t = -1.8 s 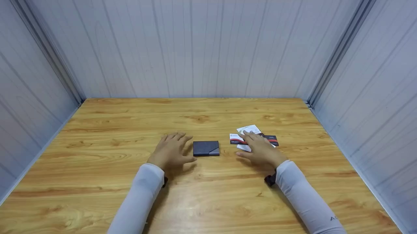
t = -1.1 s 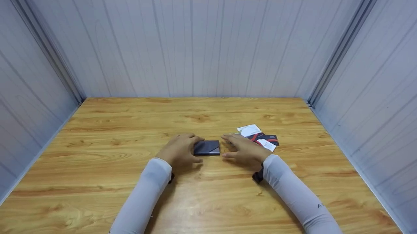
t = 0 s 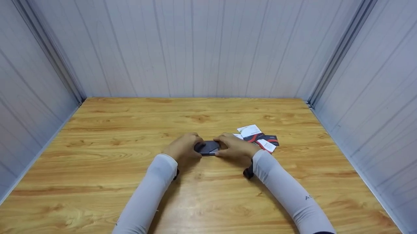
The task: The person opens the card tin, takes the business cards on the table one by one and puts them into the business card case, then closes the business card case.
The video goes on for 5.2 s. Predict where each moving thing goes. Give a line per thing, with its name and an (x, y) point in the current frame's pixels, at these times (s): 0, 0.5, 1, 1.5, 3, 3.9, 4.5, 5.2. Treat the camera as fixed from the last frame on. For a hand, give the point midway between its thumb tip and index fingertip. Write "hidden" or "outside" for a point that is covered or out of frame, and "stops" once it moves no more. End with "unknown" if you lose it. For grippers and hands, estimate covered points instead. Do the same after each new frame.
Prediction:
left hand: (201, 150) (201, 150) (201, 149) (200, 145) (198, 131) (199, 141) stops
right hand: (212, 145) (212, 146) (212, 146) (214, 144) (216, 144) (216, 144) (216, 144) (220, 136)

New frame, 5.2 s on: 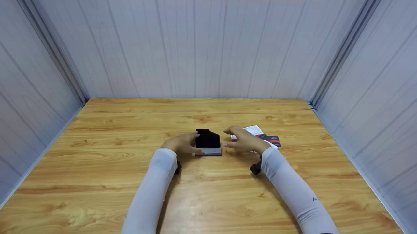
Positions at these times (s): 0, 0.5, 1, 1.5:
right hand: (221, 137) (241, 132) (251, 131) (249, 128)

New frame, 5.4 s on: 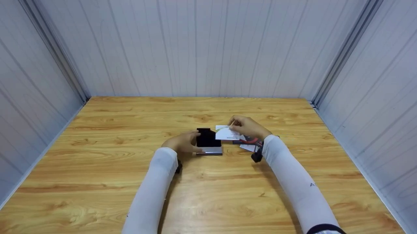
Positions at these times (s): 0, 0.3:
white business card: (227, 133) (217, 135)
right hand: (226, 126) (217, 128)

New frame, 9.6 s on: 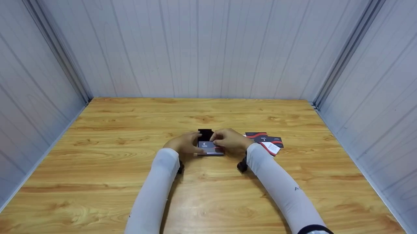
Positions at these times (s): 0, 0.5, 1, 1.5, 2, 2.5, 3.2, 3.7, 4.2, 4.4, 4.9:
right hand: (210, 141) (210, 143) (210, 144) (213, 141) (231, 138) (248, 134) (257, 134) (257, 135) (257, 135) (257, 135) (260, 130)

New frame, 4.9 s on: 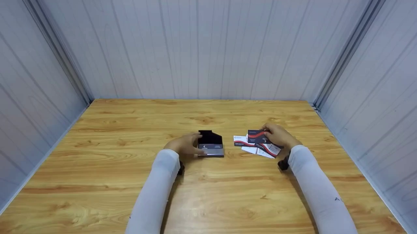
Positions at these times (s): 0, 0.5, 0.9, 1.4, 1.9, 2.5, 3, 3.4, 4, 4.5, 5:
dark business card with red wave: (258, 136) (257, 135) (251, 133) (239, 132) (224, 133) (211, 138) (210, 141) (210, 143) (209, 146) stops
right hand: (260, 131) (259, 129) (254, 128) (243, 127) (226, 127) (213, 131) (212, 135) (212, 140) (212, 144) stops

